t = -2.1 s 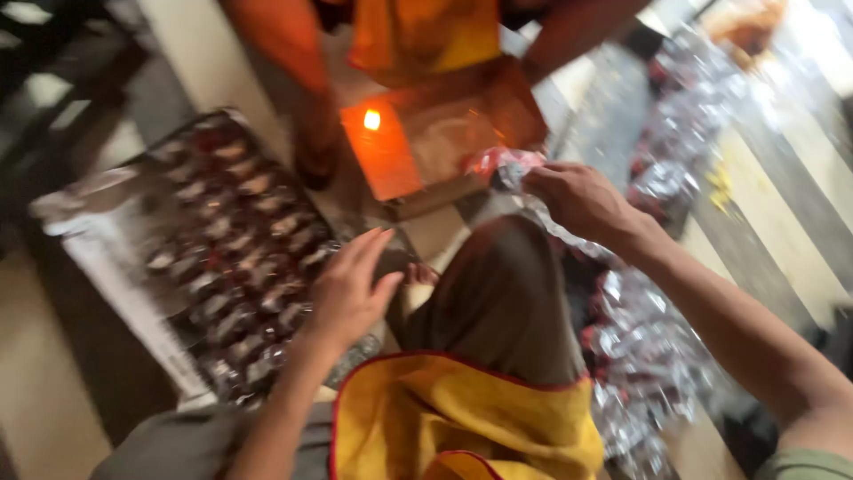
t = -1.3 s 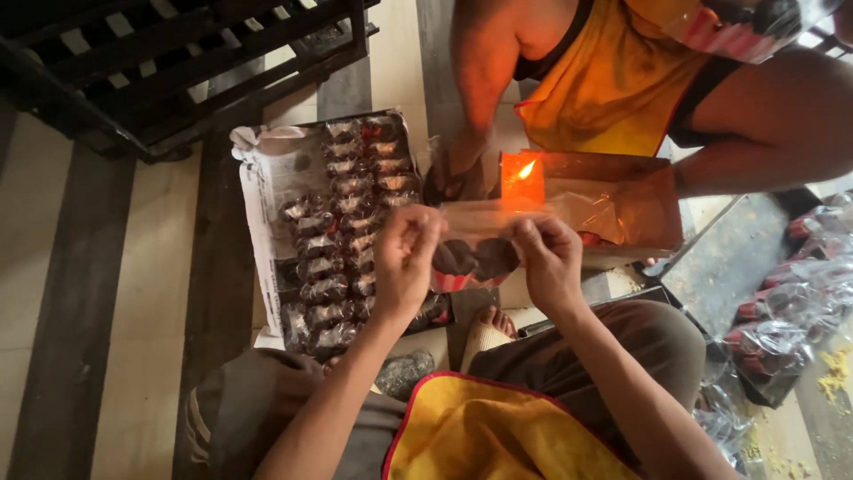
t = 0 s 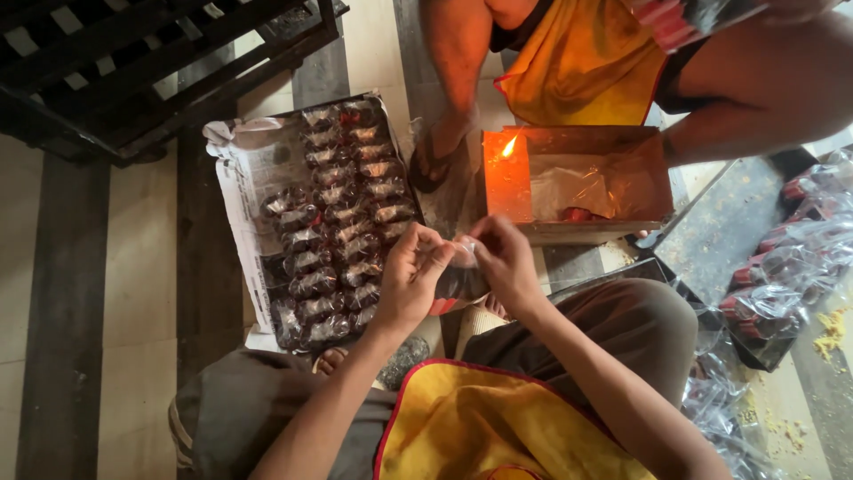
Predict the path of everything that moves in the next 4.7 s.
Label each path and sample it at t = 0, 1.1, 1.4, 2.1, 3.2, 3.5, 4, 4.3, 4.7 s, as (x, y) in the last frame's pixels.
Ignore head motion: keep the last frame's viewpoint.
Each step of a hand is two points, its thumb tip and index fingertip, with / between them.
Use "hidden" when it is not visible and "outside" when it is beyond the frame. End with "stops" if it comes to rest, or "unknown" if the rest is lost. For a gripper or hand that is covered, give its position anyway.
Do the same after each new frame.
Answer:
clear bag of chocolate cupcakes in red cups: (457, 277) (479, 247) (494, 215) (488, 201) (408, 258) (380, 278) (320, 300) (289, 266) (256, 277)
left hand: (450, 245)/(446, 254) (480, 218)/(484, 219) (481, 213)/(479, 199) (482, 212)/(468, 200) (408, 239)/(398, 246) (389, 274)/(374, 279) (344, 286)/(344, 279) (396, 319)/(382, 277) (385, 273)/(359, 248)
right hand: (468, 239)/(471, 240) (489, 224)/(487, 231) (512, 188)/(507, 196) (510, 180)/(507, 191) (425, 238)/(428, 245) (399, 270)/(410, 264) (373, 265)/(355, 279) (318, 251)/(323, 238) (259, 280)/(272, 251)

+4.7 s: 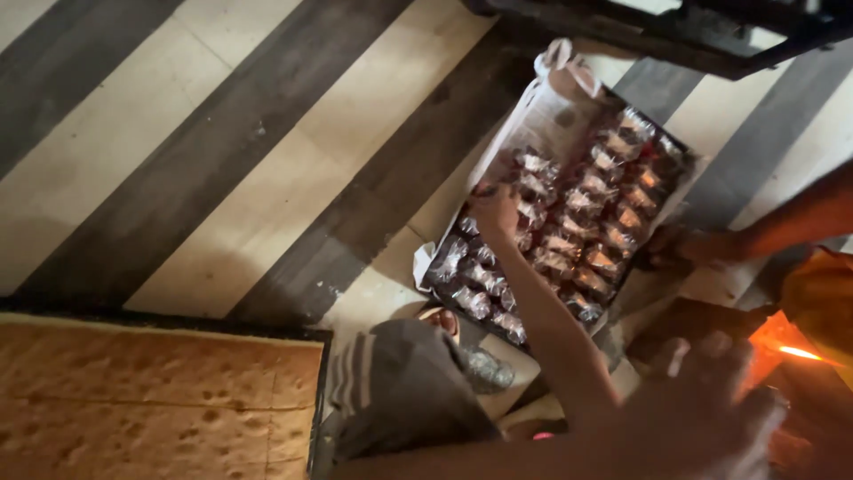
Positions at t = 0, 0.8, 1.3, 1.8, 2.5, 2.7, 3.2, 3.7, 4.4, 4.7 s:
clear bag of chocolate cupcakes in red cups: (485, 204) hidden hidden hidden (464, 242) stops
left hand: (765, 457)/(758, 401) outside (502, 420)/(528, 387) outside/(620, 455) outside outside outside outside outside outside
right hand: (468, 197)/(498, 184) outside outside outside outside outside outside outside outside outside

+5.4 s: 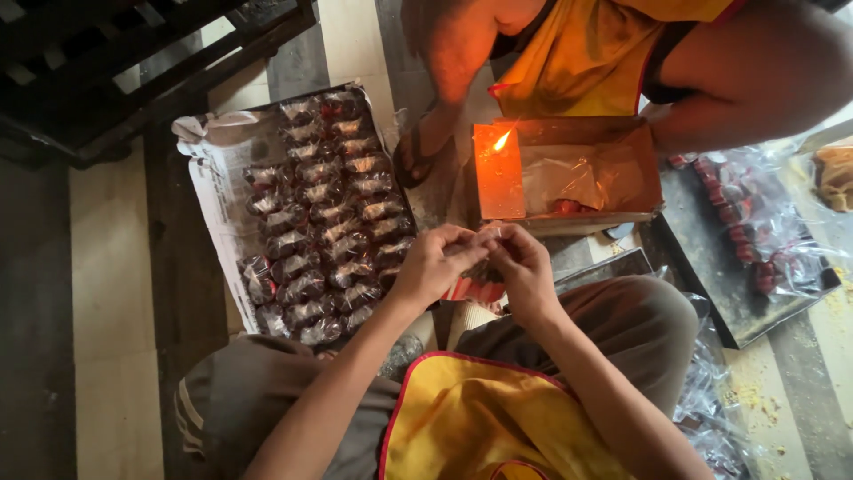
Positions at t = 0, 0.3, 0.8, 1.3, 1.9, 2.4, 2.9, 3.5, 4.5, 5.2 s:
clear bag of chocolate cupcakes in red cups: (476, 273) (474, 259) (492, 191) (488, 185) (419, 251) (396, 257) (366, 267) (251, 222) hidden hidden
left hand: (487, 251)/(485, 248) (475, 226)/(478, 229) (465, 229)/(460, 220) (460, 235)/(461, 234) (401, 213)/(422, 230) (382, 242)/(382, 254) (343, 240)/(359, 252) (369, 248)/(337, 216) (421, 374)/(431, 325) (453, 344)/(456, 308)
right hand: (490, 243)/(484, 240) (484, 232)/(476, 238) (510, 163)/(502, 171) (506, 158)/(501, 168) (420, 249)/(426, 243) (403, 241)/(413, 238) (375, 296)/(360, 248) (243, 220)/(244, 190) (705, 321)/(704, 318) (651, 432)/(646, 439)

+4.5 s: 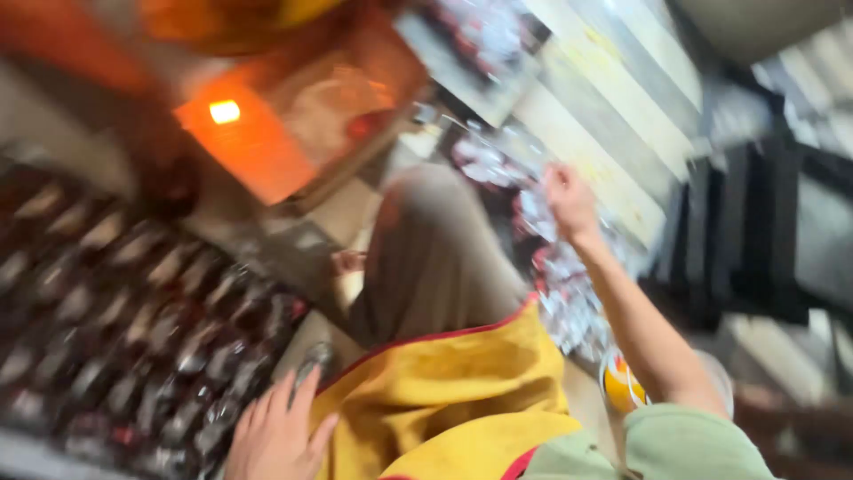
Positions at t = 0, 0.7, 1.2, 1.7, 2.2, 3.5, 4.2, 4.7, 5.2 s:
clear bag of chocolate cupcakes in red cups: hidden (552, 296) (439, 246) (267, 393) (262, 399) (265, 416) (275, 407) (273, 333) (266, 198)
left hand: (330, 418)/(311, 362) (344, 364)/(327, 325) (391, 341)/(338, 294) (254, 382)/(258, 379) (229, 391)/(238, 384) (221, 394)/(243, 389) (257, 364)/(272, 358) (255, 291)/(271, 286) (264, 276)/(239, 257)
right hand: (551, 174)/(550, 170) (566, 279)/(566, 286) (490, 244)/(480, 245) (304, 354)/(292, 294) (316, 336)/(303, 322) (275, 337)/(274, 340) (279, 344)/(270, 347) (279, 277)/(280, 285) (281, 158)/(278, 163)

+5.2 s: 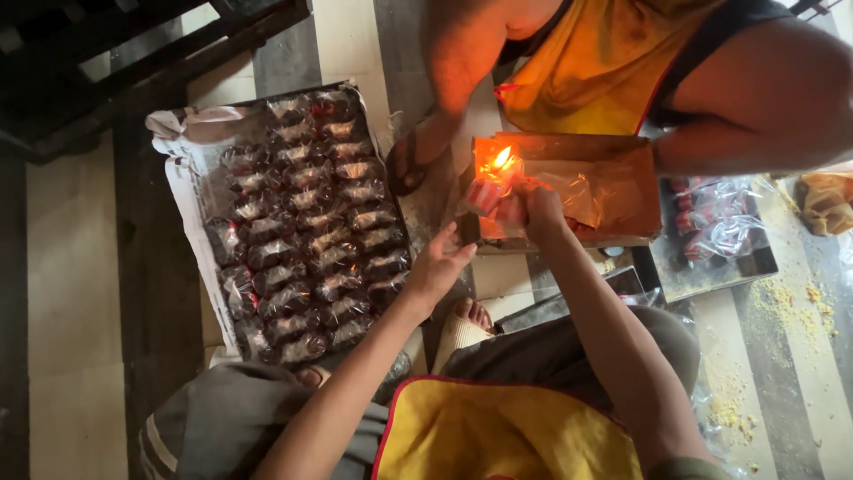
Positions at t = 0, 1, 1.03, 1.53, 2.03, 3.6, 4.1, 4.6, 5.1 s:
clear bag of chocolate cupcakes in red cups: (496, 199) (446, 228) (436, 243) (403, 267) (389, 279) (240, 134) stops
clear bag of chocolate cupcakes in red cups: hidden hidden hidden hidden hidden hidden hidden (641, 376) (749, 315)
left hand: (475, 247)/(453, 223) (429, 225)/(438, 244) (417, 222)/(431, 241) (389, 252)/(381, 258) (373, 258)/(368, 269) (429, 308)/(421, 281) (432, 369)/(439, 327) (391, 363)/(396, 330) (456, 347)/(457, 314)
right hand: (516, 181)/(510, 183) (456, 212)/(449, 216) (448, 222)/(441, 225) (406, 262)/(414, 262) (396, 265)/(397, 267) (285, 173)/(262, 167) (710, 295)/(707, 278) (622, 379)/(649, 382) (767, 338)/(769, 343)

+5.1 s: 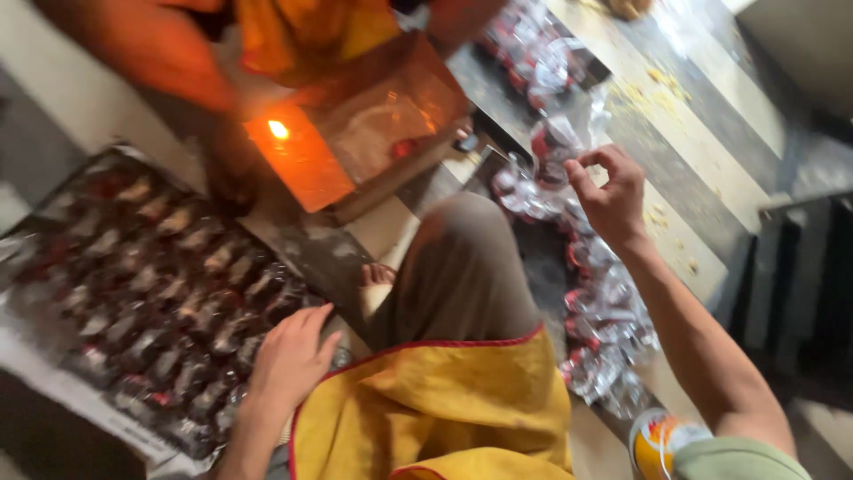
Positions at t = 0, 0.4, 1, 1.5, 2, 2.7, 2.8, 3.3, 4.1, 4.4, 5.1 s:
clear bag of chocolate cupcakes in red cups: (556, 149) (289, 284) (248, 345) (234, 340) (247, 350) (277, 356) (271, 361) (294, 334) (300, 192) (301, 185) (263, 263)
left hand: (336, 337)/(324, 305) (280, 307)/(218, 268) (159, 345)/(150, 350) (204, 350)/(165, 316) (188, 349)/(202, 356) (223, 324)/(239, 332) (219, 326)/(221, 333) (287, 308)/(291, 308) (264, 284)/(265, 277) (267, 285)/(273, 280) (231, 282)/(257, 281)
right hand: (576, 162)/(583, 163) (342, 254)/(349, 245) (276, 304)/(292, 292) (280, 312)/(256, 295) (292, 311)/(301, 302) (278, 341)/(275, 348) (276, 338)/(273, 344) (283, 301)/(282, 285) (299, 158)/(302, 168) (300, 154)/(305, 162) (263, 226)/(266, 239)

